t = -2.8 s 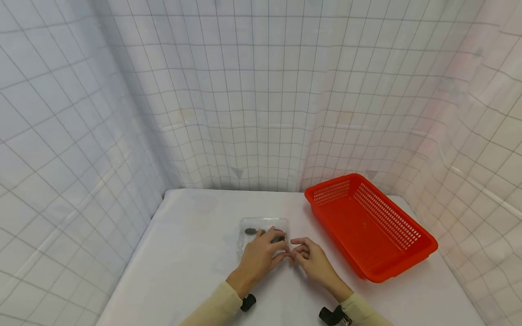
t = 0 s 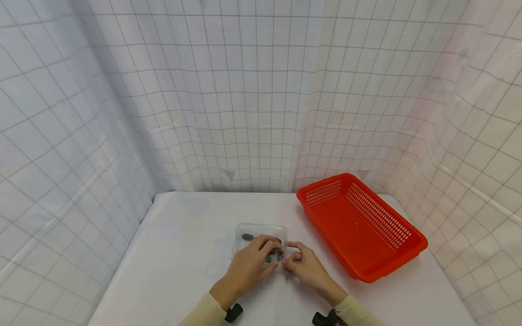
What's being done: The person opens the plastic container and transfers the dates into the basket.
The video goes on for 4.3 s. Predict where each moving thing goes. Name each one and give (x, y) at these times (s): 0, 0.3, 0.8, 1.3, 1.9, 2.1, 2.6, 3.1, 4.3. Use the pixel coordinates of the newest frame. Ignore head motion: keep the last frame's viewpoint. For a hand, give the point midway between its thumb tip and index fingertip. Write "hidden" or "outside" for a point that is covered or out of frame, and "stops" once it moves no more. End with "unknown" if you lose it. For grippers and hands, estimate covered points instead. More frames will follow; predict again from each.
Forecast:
clear plastic clamshell container: (260, 244) (262, 245) (267, 252) (267, 256) stops
left hand: (270, 256) (255, 250) (246, 241) (236, 221) (242, 245) (243, 253) (243, 258) stops
right hand: (275, 252) (277, 252) (283, 257) (285, 261) (286, 264) (287, 262) (278, 254) (257, 260) (255, 274)

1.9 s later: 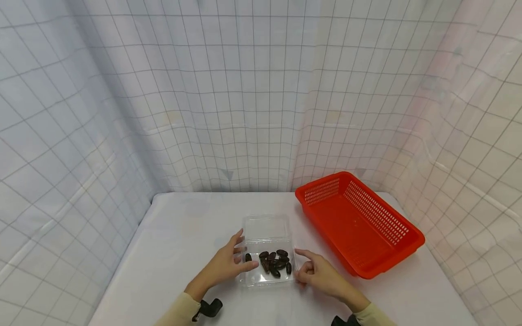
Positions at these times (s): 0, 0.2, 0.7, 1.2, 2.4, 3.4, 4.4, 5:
dark brown date: (265, 265) (265, 265) (265, 265) (265, 265) (263, 265) (265, 261) (290, 230) (316, 207)
left hand: (241, 245) (242, 252) (243, 258) stops
right hand: (286, 263) (286, 261) (277, 253) (257, 259) (255, 273) (257, 265) (280, 232) (307, 209)

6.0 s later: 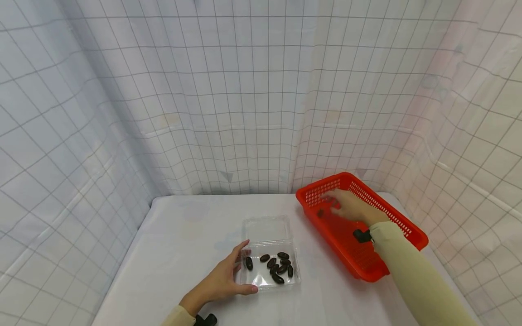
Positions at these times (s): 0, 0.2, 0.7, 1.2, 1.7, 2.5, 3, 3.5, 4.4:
dark brown date: (249, 264) (249, 264) (249, 264) (249, 264) (249, 264) (251, 272) (251, 277) (252, 282) (262, 263)
right hand: (317, 204) (316, 203) (300, 205) (274, 224) (251, 255) (246, 271) (245, 277) (246, 282) (255, 264)

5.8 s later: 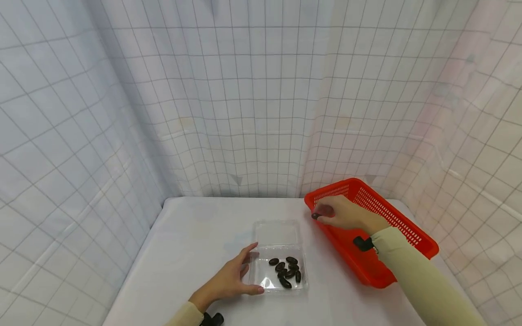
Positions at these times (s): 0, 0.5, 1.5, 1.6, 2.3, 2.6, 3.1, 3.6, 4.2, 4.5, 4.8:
dark brown date: (316, 216) (329, 207) (337, 203) (337, 203) (344, 216) stops
right hand: (308, 218) (320, 211) (329, 205) (330, 203) (325, 202) (319, 205) (303, 213) (284, 235) (273, 259) (270, 265) (269, 267)

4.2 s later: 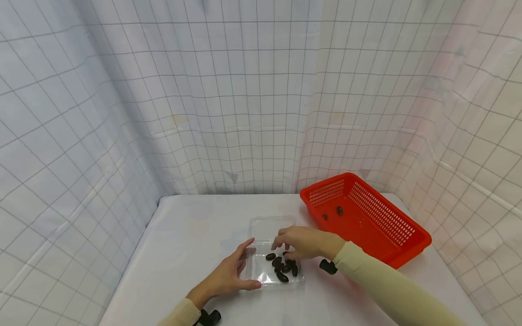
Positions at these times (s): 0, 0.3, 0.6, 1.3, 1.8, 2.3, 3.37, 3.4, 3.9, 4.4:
dark brown date: (277, 261) (277, 261) (276, 262) (273, 263) (273, 263) (273, 263) (280, 256) (280, 256) (285, 251) (296, 240)
right hand: (270, 255) (267, 261) (267, 263) (262, 268) (263, 268) (263, 266) (270, 257) (270, 257) (277, 252) (288, 243)

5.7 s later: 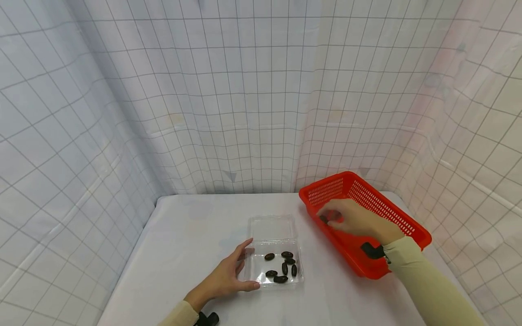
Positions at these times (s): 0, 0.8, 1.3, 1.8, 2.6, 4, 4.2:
dark brown date: (324, 219) (338, 215) (338, 235) stops
right hand: (315, 220) (328, 218) (333, 218) (326, 218) (301, 233) (263, 274) (260, 276)

